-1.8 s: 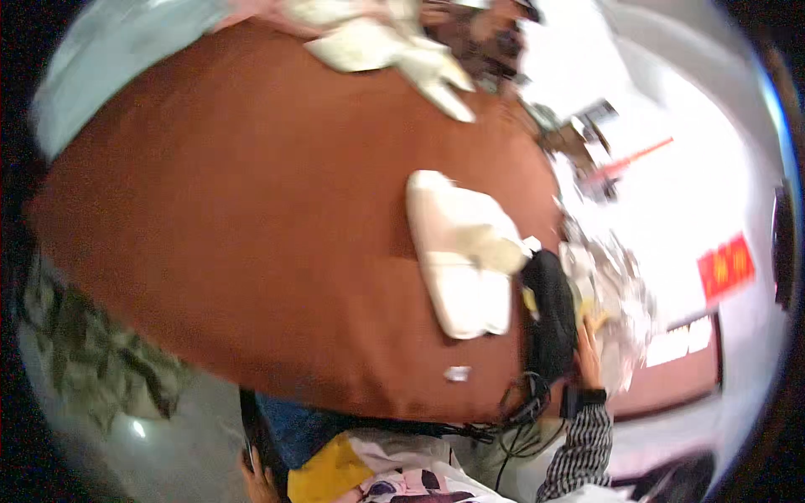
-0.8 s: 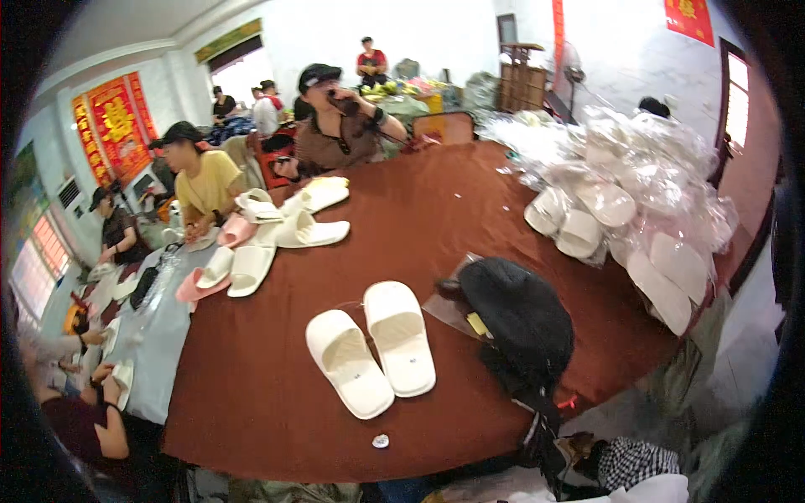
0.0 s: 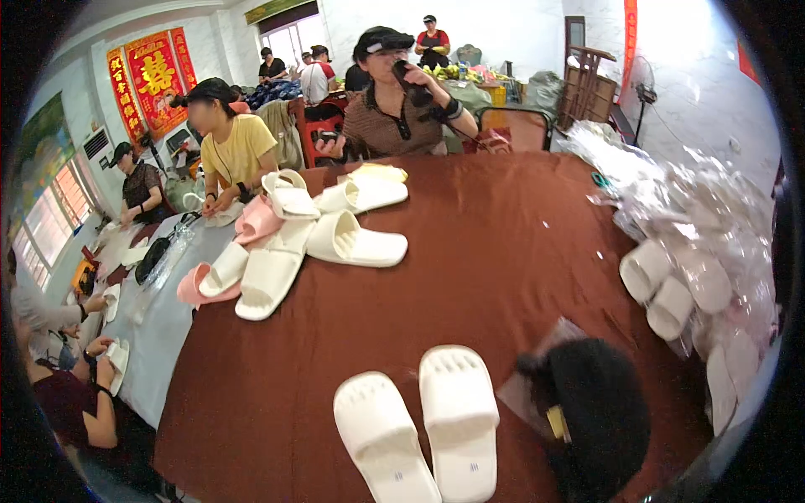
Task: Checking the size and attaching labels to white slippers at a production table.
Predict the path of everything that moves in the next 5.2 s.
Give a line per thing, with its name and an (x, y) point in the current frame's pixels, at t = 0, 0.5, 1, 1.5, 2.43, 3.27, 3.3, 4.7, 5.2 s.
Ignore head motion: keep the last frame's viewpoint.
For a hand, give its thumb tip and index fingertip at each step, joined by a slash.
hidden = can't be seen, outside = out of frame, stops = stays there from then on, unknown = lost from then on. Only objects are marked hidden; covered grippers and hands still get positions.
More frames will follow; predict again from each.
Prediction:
yellow size sticker sheet: hidden hidden hidden hidden (669, 495) (448, 443) (447, 440) (419, 450) (429, 479)
left hand: (304, 498)/(299, 483) outside/(300, 491) (305, 464)/(298, 446) (323, 494)/(316, 476) outside (389, 420)/(414, 407) (391, 417)/(415, 402) (425, 464)/(416, 374) (424, 482)/(449, 398)
right hand: (563, 424)/(563, 428) (566, 413)/(565, 415) (554, 364)/(553, 366) (576, 368)/(575, 370) (680, 473)/(677, 476) (466, 410)/(456, 407) (467, 406)/(456, 402) (478, 397)/(463, 389) (475, 416)/(463, 408)

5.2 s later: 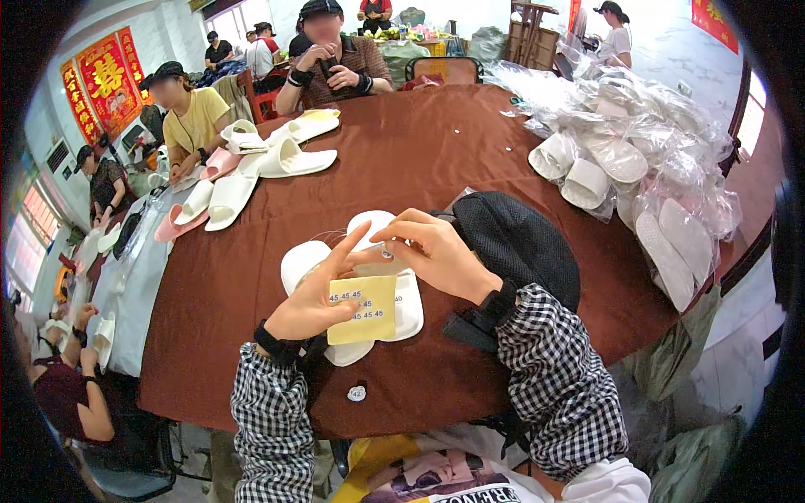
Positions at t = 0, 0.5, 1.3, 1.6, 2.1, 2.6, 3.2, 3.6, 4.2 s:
yellow size sticker sheet: (362, 309) (361, 308) (357, 304) (355, 290) (383, 248) (408, 233) (401, 244) (394, 251) (400, 240)
white slipper labeled 45: (317, 287) (317, 287) (317, 287) (317, 287) (317, 287) (317, 287) (334, 294) (323, 290) (314, 279)
white slipper labeled 40: (398, 292) (398, 292) (398, 292) (398, 292) (398, 292) (398, 292) (398, 292) (398, 292) (370, 276)
small round size sticker: (386, 253) (387, 261) (388, 262) (384, 241) (401, 172) (425, 170) (421, 185) (409, 190) (419, 182)
left hand: (357, 309)/(366, 225) (353, 307)/(374, 233) (357, 307)/(374, 237) (353, 290)/(358, 221) (344, 264)/(335, 209) (333, 331)/(329, 270) (331, 324)/(334, 261) (320, 309)/(324, 255) (404, 347)/(409, 301)
right hand: (393, 246)/(381, 238) (393, 255)/(393, 247) (396, 262)/(397, 255) (392, 249)/(387, 226) (397, 243)/(404, 179) (427, 221)/(431, 174) (416, 232)/(424, 191) (407, 239)/(412, 193) (416, 229)/(422, 187)

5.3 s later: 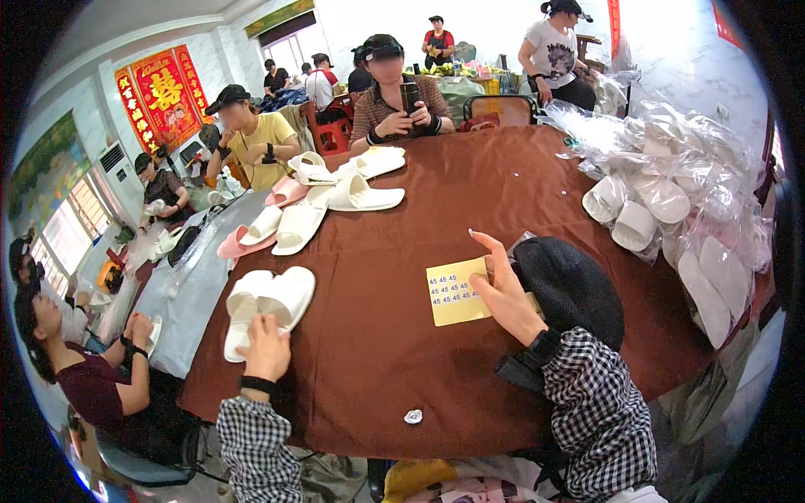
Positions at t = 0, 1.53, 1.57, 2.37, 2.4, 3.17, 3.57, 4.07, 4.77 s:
yellow size sticker sheet: (458, 292) (450, 301) (441, 301) (455, 281) (457, 282) (436, 294) (426, 289) (426, 281) (418, 271)
white slipper labeled 45: (248, 312) (193, 324) (184, 328) (211, 323) stops
white slipper labeled 40: (288, 299) (209, 307) (200, 309) (222, 306) stops
small round size sticker: (470, 231) (460, 239) (450, 239) (484, 211) (484, 212) (469, 234) (446, 280) (434, 297) (421, 288)
left hand: (285, 337)/(272, 319) (217, 320)/(206, 314) (213, 322)/(203, 317) (411, 280)/(408, 259) (412, 280)/(413, 261) (428, 308)/(432, 262) (417, 300)/(427, 278) (427, 299)/(424, 268) (422, 291)/(411, 258)
right hand: (475, 278)/(477, 235) (461, 288)/(463, 244) (456, 288)/(458, 244) (471, 269)/(489, 217) (471, 270)/(487, 218) (467, 276)/(478, 235) (459, 287)/(451, 283) (444, 304)/(443, 298) (438, 311)/(426, 287)

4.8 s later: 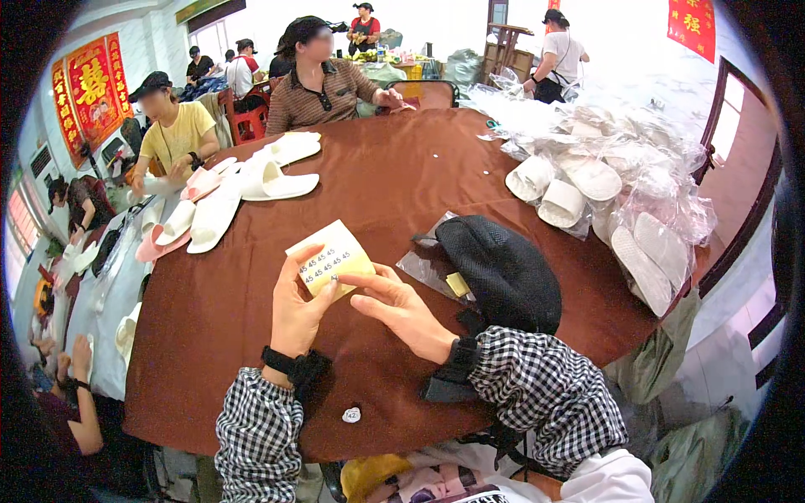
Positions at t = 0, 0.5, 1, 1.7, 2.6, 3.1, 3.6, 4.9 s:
yellow size sticker sheet: (330, 260) (321, 264) (317, 265) (346, 273) (318, 268) (317, 276) (325, 280) (318, 282)
white slipper labeled 38: (530, 177) (530, 177) (530, 177) (530, 177) (530, 177) (530, 177) (513, 170) (552, 211)
white slipper: (561, 204) (561, 204) (561, 204) (561, 204) (561, 204) (555, 204) (580, 177) (561, 256)
clear plastic bag: (548, 192) (548, 192) (548, 192) (548, 192) (548, 192) (545, 189) (539, 168) (482, 63)
small round size sticker: (335, 278) hidden hidden (348, 290) hidden hidden hidden hidden
left hand: (336, 282)/(322, 246) (322, 280)/(313, 250) (318, 282)/(311, 253) (342, 293)/(343, 261) (314, 285)/(320, 264) (312, 286)/(319, 266) (320, 291)/(329, 273) (312, 293)/(321, 275)
right hand: (355, 302)/(340, 277) (346, 309)/(332, 279) (342, 313)/(333, 279) (357, 290)/(369, 242) (371, 269)/(373, 222) (571, 233)/(558, 207) (543, 173)/(543, 170) (509, 61)/(498, 45)

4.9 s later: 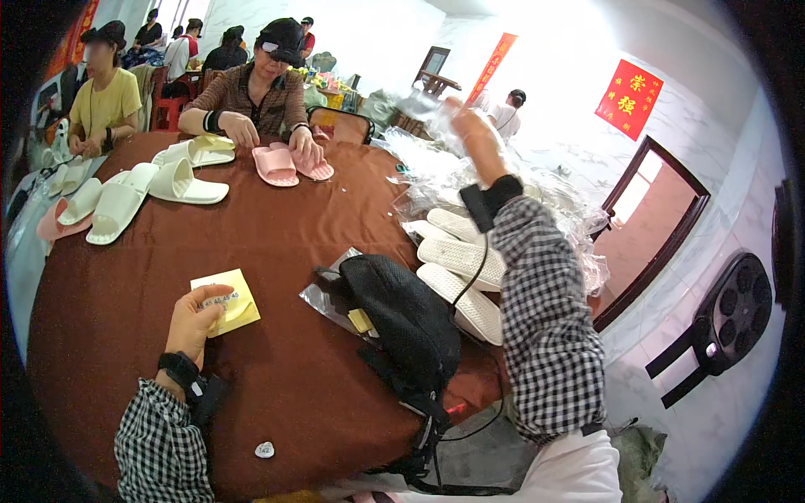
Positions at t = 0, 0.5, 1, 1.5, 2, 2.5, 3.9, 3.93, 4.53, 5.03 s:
yellow size sticker sheet: (226, 302) (233, 301) (230, 303) (222, 291) (188, 271) (190, 275) (149, 257) (152, 257) (167, 272) (196, 290)
white slipper labeled 38: (460, 260) (460, 260) (477, 257) (521, 189) (280, 270) (281, 265) (220, 271) (220, 271) (213, 312) (247, 359)
white slipper: (460, 302) (460, 302) (460, 302) (490, 271) (239, 374) (270, 314) (274, 304) (275, 303) (285, 323) (318, 355)
clear plastic bag: (431, 116) (380, 178) stops
left hand: (220, 313)/(230, 294) (227, 310)/(238, 292) (224, 313)/(234, 293) (220, 304)/(232, 286) (184, 282)/(197, 268) (189, 283)/(200, 271) (178, 280)/(161, 250) (180, 281)/(162, 250) (191, 301)/(177, 278) (222, 346)/(207, 289)
right hand: (454, 119)/(447, 102) (500, 261)/(472, 235) (519, 263)/(519, 247) (561, 163)/(562, 149) (312, 197)/(308, 191) (311, 337)/(282, 285) (283, 285)/(285, 243) (285, 283)/(282, 240) (279, 280)/(238, 264) (292, 319)/(251, 292)

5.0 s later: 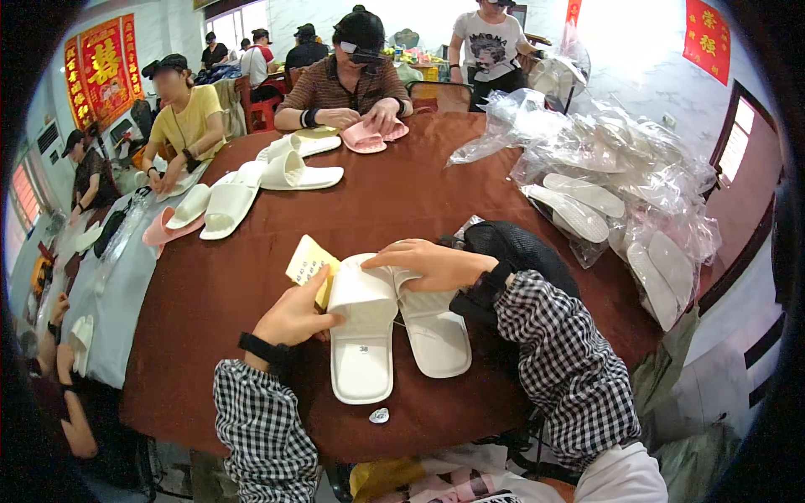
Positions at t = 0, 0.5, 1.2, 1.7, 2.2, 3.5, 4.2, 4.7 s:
yellow size sticker sheet: (312, 267) (300, 256) (306, 254) (302, 252) (366, 282) (354, 261) (339, 259) (340, 258)
small round size sticker: hidden hidden hidden hidden (377, 291) (433, 317) stops
left hand: (338, 317)/(323, 265) (319, 303)/(313, 250) (330, 306)/(319, 249) (312, 272)/(312, 239) (374, 312)/(371, 261) (355, 288)/(349, 242) (340, 279)/(333, 237) (341, 279)/(334, 237)
right hand: (409, 287)/(368, 263) (445, 289)/(422, 247) (439, 283)/(423, 249) (435, 286)/(426, 245) (403, 293)/(397, 281) (441, 312)/(442, 307) stops

